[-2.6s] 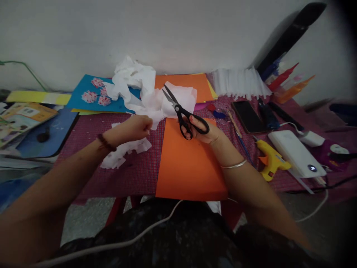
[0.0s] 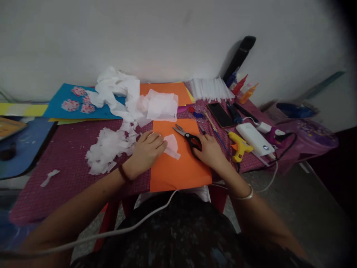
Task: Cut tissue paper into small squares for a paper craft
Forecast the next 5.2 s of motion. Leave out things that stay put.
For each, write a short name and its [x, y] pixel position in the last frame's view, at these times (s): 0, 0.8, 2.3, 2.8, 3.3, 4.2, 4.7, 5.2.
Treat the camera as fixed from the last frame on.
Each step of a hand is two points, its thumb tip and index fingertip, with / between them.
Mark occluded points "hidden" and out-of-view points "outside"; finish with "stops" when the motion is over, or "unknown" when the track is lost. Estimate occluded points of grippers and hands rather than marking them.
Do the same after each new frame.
black-handled scissors: [189, 138] [189, 137] [189, 137] [189, 137] [190, 139] [200, 193] [196, 188] [199, 186]
thin white tissue sheet: [169, 146] [168, 149] [157, 181] [162, 127] [161, 159] [160, 153] stops
left hand: [161, 145]/[166, 145] [155, 169]/[159, 169] [158, 188]/[164, 168] [157, 129]/[163, 123] [143, 167]/[141, 163] [167, 170]/[166, 173] [168, 169]/[168, 172] [171, 172]/[170, 175]
right hand: [195, 147]/[194, 137] [185, 144]/[179, 136] [183, 211]/[171, 193] [213, 157]/[204, 153] [195, 149]/[193, 139] [210, 204]/[197, 193] [199, 196]/[192, 189] [209, 194]/[204, 200]

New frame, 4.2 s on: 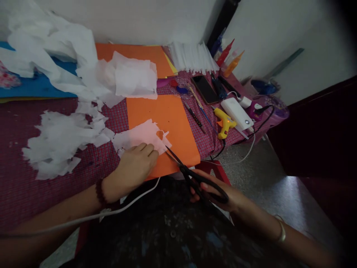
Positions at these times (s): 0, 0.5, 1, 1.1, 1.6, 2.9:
black-handled scissors: [191, 176] [186, 172] [191, 170] [187, 164] [179, 162] [175, 148]
thin white tissue sheet: [141, 139] [140, 139] [142, 142] [143, 143] [143, 149] [145, 148]
left hand: [152, 157]/[151, 160] [152, 156]/[153, 159] [156, 159]/[156, 162] [157, 161]/[157, 163] [160, 168]/[160, 170] [160, 167]/[161, 169]
right hand: [201, 185]/[186, 175] [189, 180]/[181, 171] [201, 177]/[194, 181] [195, 172]/[193, 178] [177, 168]/[183, 173] [179, 151]/[181, 161]

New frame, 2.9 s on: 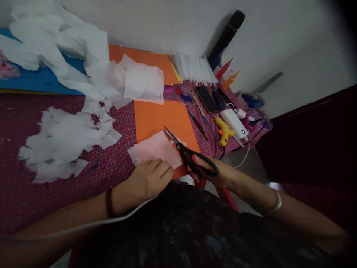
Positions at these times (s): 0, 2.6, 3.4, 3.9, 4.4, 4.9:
black-handled scissors: [186, 153] [184, 130] [186, 127] [120, 117] [122, 116] [118, 124]
thin white tissue sheet: [156, 152] [149, 159] stops
small ragged tissue strip: [181, 143] [93, 105] [62, 96] [46, 92] [65, 99] [56, 94]
left hand: [168, 171]/[168, 174] [101, 105]/[93, 108] [62, 95]/[45, 97] [43, 91]/[40, 99] [57, 96]/[50, 102] [42, 93]/[39, 99]
right hand: [192, 156]/[189, 166] [199, 137]/[194, 127] [180, 137]/[173, 115] [117, 128]/[110, 117] [125, 124]/[121, 126] [128, 125]/[129, 140]

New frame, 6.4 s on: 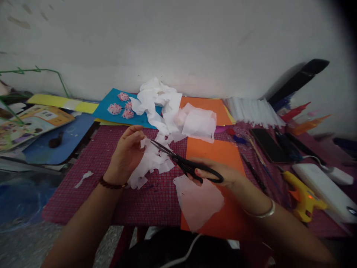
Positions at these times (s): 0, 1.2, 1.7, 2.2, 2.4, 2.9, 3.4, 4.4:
small ragged tissue strip: [146, 142] [152, 145] [154, 145] [163, 147] [162, 145] [157, 146] hidden hidden
twisted white tissue scrap: [84, 178] [84, 178] [84, 178] [84, 178] [84, 178] [84, 178] [84, 178] [105, 150]
left hand: [144, 136]/[141, 129] [156, 143]/[148, 128] [155, 144]/[151, 130] [161, 143]/[161, 149] [164, 147]/[162, 153] [159, 149]/[156, 155] [110, 142]/[113, 141] [114, 148]/[117, 137]
right hand: [197, 174]/[191, 177] [198, 176]/[190, 180] [196, 174]/[189, 178] [182, 175]/[180, 159] [188, 176]/[181, 165] [187, 178]/[179, 167] [200, 169]/[194, 176] [201, 168]/[188, 174]

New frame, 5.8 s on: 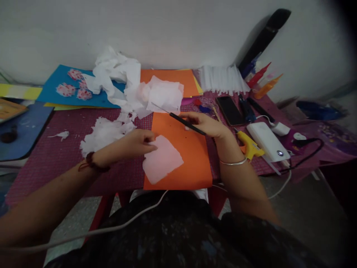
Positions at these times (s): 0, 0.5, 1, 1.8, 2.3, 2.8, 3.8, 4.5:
black-handled scissors: [180, 120] [208, 107] [219, 202] [202, 192] [202, 195] [213, 204] [203, 197] [199, 195]
thin white tissue sheet: [162, 159] [165, 144] [165, 152] [163, 159] [163, 159] [162, 158] [167, 163] [168, 167]
left hand: [154, 145]/[146, 145] [172, 160]/[172, 165] [156, 171]/[161, 163] [157, 194]/[165, 190] [163, 186]/[168, 177] [168, 186]/[170, 183] [163, 193]/[171, 190] [164, 199]/[172, 197]
right hand: [182, 130]/[175, 118] [207, 123]/[201, 105] [228, 224]/[209, 197] [213, 200]/[199, 197] [214, 208]/[200, 203] [222, 228]/[207, 200] [205, 211]/[197, 195] [203, 211]/[195, 201]

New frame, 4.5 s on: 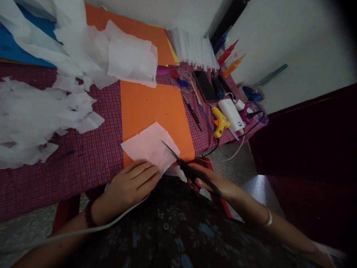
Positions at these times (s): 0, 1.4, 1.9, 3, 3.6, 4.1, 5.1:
black-handled scissors: [187, 168] [187, 166] [178, 156] [170, 150] [209, 169] [203, 142] [187, 178]
rectangular tissue strip: hidden hidden hidden hidden [184, 142] [177, 132] [177, 132]
left hand: [152, 181]/[160, 177] [155, 171]/[156, 159] [155, 171]/[157, 158] [155, 171]/[157, 158] [147, 172]/[153, 172] [149, 169]/[155, 170] [151, 172]/[157, 169]
right hand: [196, 181]/[182, 174] [194, 175]/[188, 174] [181, 164]/[185, 166] [169, 155]/[177, 160] [222, 182]/[209, 175] [214, 154]/[201, 149] [195, 191]/[185, 185]

